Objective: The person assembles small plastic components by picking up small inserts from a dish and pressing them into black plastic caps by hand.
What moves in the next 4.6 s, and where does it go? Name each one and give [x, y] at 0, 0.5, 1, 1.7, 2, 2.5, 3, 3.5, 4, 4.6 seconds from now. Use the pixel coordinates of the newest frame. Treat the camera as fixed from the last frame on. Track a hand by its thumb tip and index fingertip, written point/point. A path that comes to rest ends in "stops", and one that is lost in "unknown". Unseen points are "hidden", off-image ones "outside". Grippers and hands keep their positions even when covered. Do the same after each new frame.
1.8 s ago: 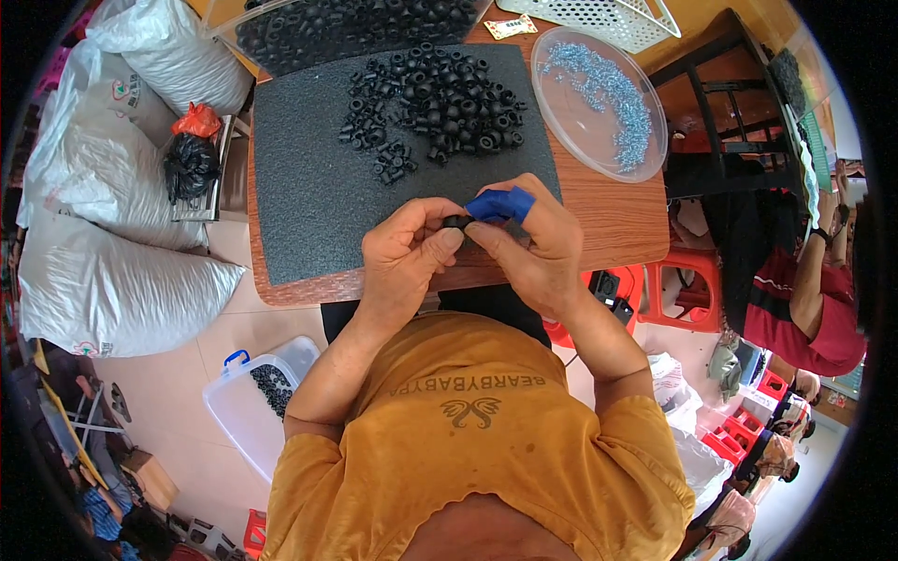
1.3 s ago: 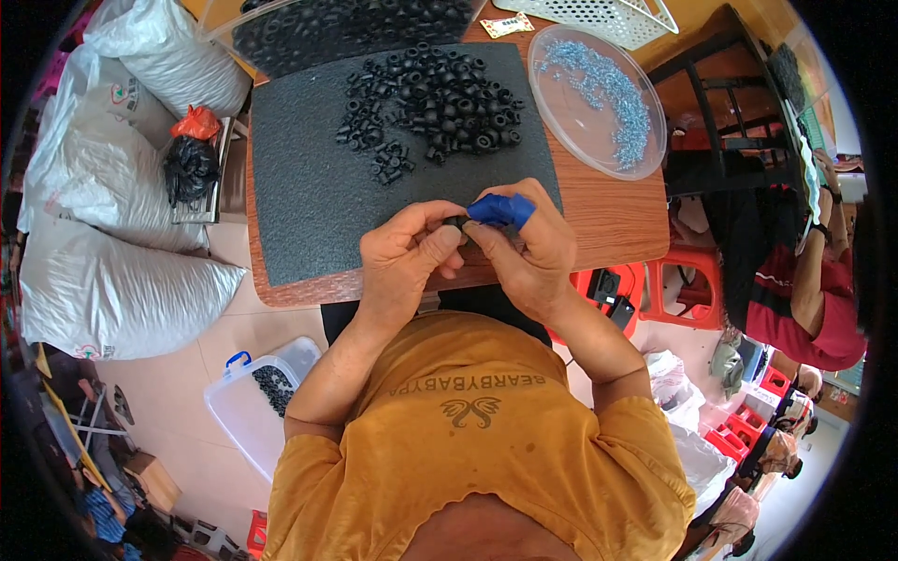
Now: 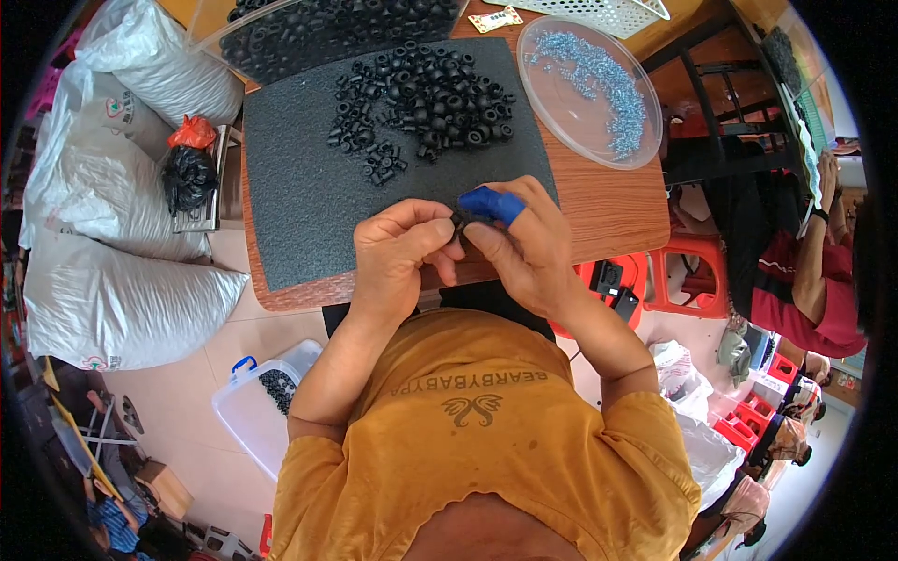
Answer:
left hand: [441, 221]/[451, 218] [450, 232]/[453, 212] [455, 237]/[454, 215] [457, 231]/[457, 222] [448, 225]/[451, 216] [450, 220]/[454, 215] [446, 228]/[460, 225] [448, 234]/[463, 232] [440, 222]/[451, 220] [469, 157]/[478, 144]
right hand: [475, 231]/[478, 210] [470, 223]/[474, 209] [471, 231]/[480, 218] [474, 239]/[472, 218] [459, 246]/[470, 204] [459, 245]/[484, 241] [465, 239]/[495, 240] [460, 250]/[489, 249] [462, 227]/[498, 230] outside

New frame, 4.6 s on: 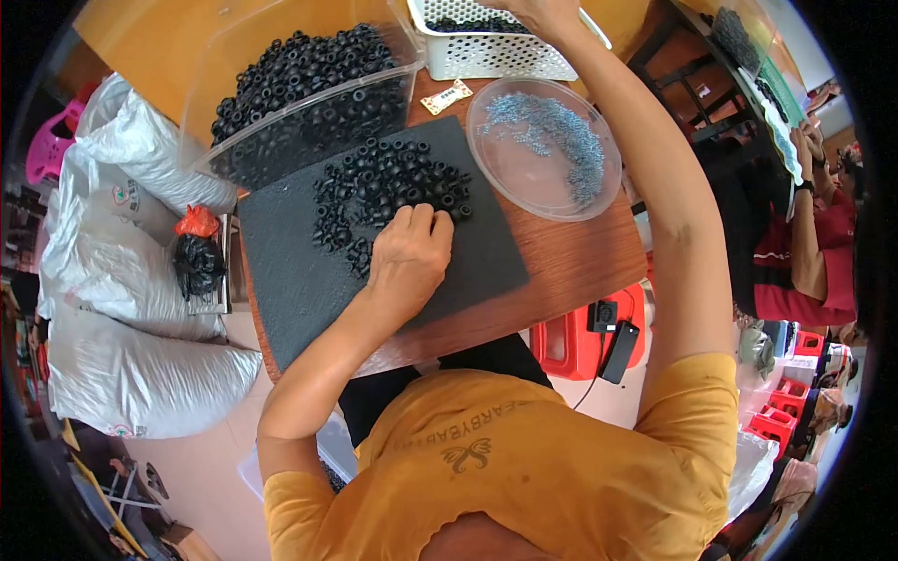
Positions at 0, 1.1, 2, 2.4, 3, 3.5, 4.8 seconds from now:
small metal spring: hidden hidden hidden hidden [468, 267] hidden [438, 267]
small metal spring: hidden hidden hidden hidden [471, 268] hidden [440, 271]
left hand: [437, 239]/[441, 227] [430, 290]/[438, 264] [430, 287]/[432, 267] [414, 276]/[410, 262] [419, 276]/[412, 263] [415, 273]/[409, 259] [412, 272]/[407, 258]
right hand: outside/[524, 2] [538, 166]/[550, 160] [513, 180]/[518, 169] [451, 234]/[449, 225] [478, 272]/[478, 261] [456, 266]/[463, 258] [445, 266]/[449, 252]

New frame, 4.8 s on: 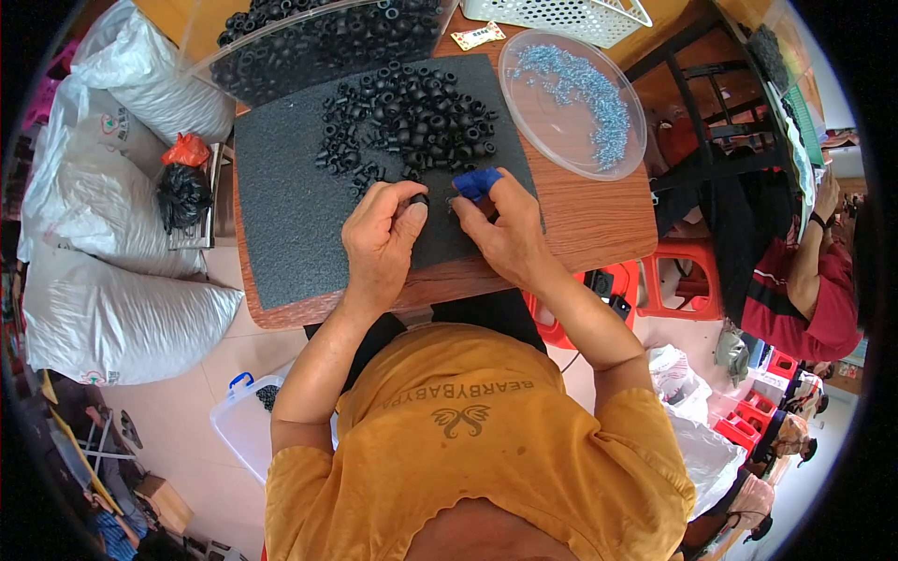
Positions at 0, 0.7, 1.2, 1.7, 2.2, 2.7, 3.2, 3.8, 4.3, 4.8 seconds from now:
black plastic cap: [418, 201] [416, 197] [404, 196] [413, 202] [416, 206] [413, 213] [418, 226] [418, 223] [413, 204] [394, 211]
small metal spring: [452, 205] [434, 203] [424, 209] [430, 208] [431, 212] [432, 216] [428, 222] [426, 220] [435, 209] [424, 209]
small metal spring: [453, 209] [438, 204] [428, 211] [434, 210] [435, 214] [436, 217] [433, 220] [430, 219] [439, 209] [434, 215]
left hand: [425, 205]/[420, 190] [422, 202]/[419, 186] [409, 197]/[405, 185] [421, 207]/[412, 193] [419, 209]/[415, 195] [409, 214]/[416, 202] [427, 227]/[427, 213] [427, 224]/[422, 218] [424, 205]/[416, 200] [399, 209]/[404, 195]
right hand: [458, 205]/[465, 190] [442, 201]/[447, 187] [432, 220]/[441, 196] [436, 215]/[450, 194] [439, 232]/[446, 213] [445, 215]/[453, 196] [439, 219]/[441, 201] [439, 215]/[442, 196] [448, 213]/[457, 200] [445, 209]/[456, 197]

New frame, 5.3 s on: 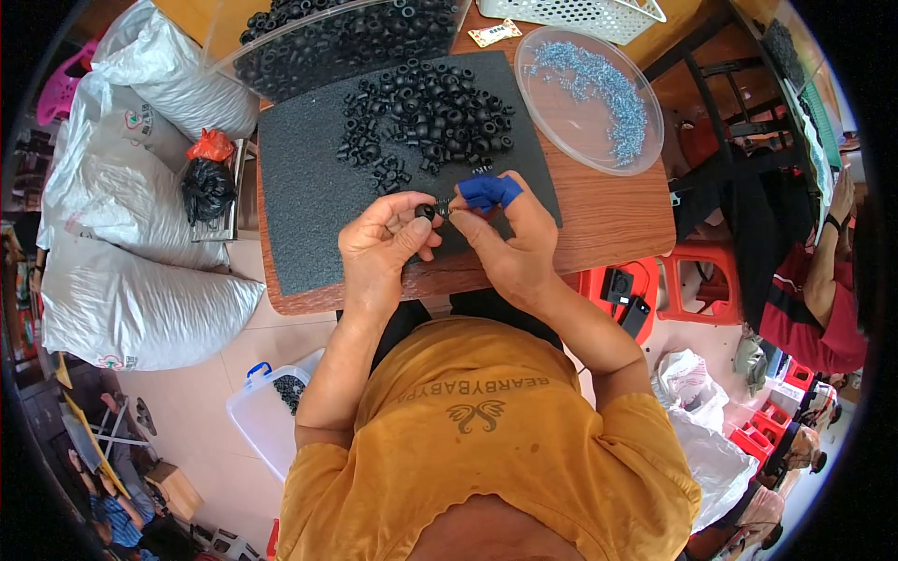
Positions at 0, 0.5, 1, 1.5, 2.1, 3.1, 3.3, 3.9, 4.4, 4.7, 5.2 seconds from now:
black plastic cap: [424, 213] [433, 224] [431, 241] [411, 236] [411, 231] [393, 236] [390, 234] [400, 211] stops
small black plastic plunger: hidden hidden hidden hidden hidden hidden hidden [420, 211] [424, 218] [422, 228] [419, 231]
small metal spring: [445, 212] [434, 220] [423, 227] [414, 234] hidden [396, 236] [393, 234] [402, 210] [404, 208] stops
left hand: [428, 220]/[428, 198] [440, 234]/[438, 210] [437, 251]/[435, 230] [409, 240]/[413, 222] [411, 237]/[413, 216] [390, 242]/[392, 224] [387, 239]/[391, 222] [394, 213]/[401, 201] [404, 212]/[405, 199] [409, 216]/[407, 204] [399, 210]/[402, 198]
right hand: [459, 215]/[465, 196] [451, 224]/[458, 205] [437, 241]/[447, 222] [445, 202]/[449, 193] [423, 231]/[429, 208] [405, 204]/[408, 194] [404, 205]/[409, 198] [425, 216]/[428, 201] [426, 231]/[430, 216] [426, 235]/[434, 226] [429, 244]/[438, 220]

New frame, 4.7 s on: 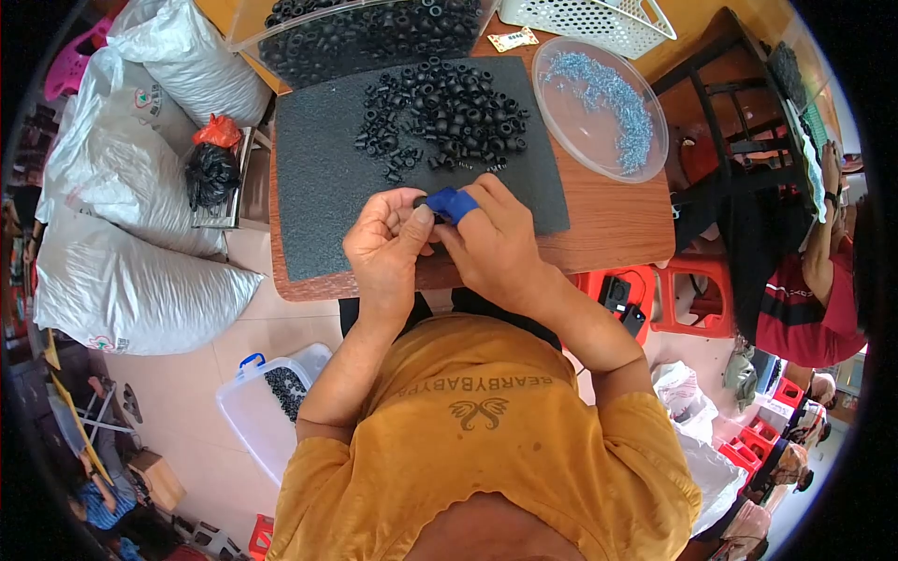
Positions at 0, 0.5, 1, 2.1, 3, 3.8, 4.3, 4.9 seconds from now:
black plastic cap: [421, 203] [421, 199] [433, 204] [450, 215] [457, 220] stops
small black plastic plunger: [438, 219] [435, 221] [451, 218] [465, 210] stops
left hand: [426, 206]/[423, 195] [416, 200]/[419, 189] [429, 211]/[431, 196] [448, 219]/[456, 205] [451, 223]/[460, 207] [457, 221]/[465, 207] unknown
right hand: [441, 226]/[450, 217] [444, 235]/[455, 211] [461, 227]/[466, 207] [470, 214]/[476, 191] stops

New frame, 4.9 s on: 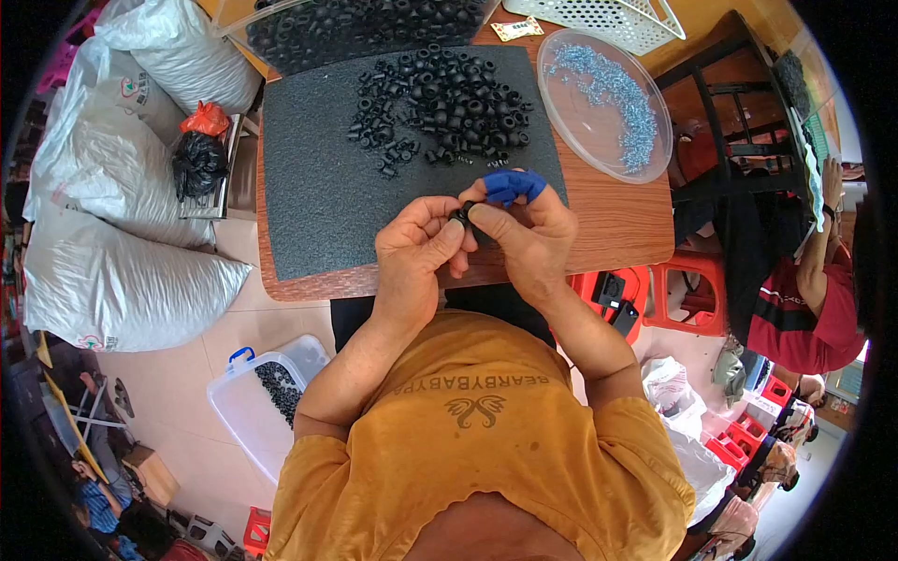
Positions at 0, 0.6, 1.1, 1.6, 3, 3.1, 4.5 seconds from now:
small black plastic plunger: [469, 208] [466, 209] [466, 213] [468, 211] [467, 227] [467, 227] hidden
right hand: [475, 208]/[483, 187] [473, 210]/[482, 191] [474, 215]/[483, 200] [478, 210]/[482, 195] [477, 223]/[476, 205] [477, 224]/[476, 205] [458, 239]/[479, 225]

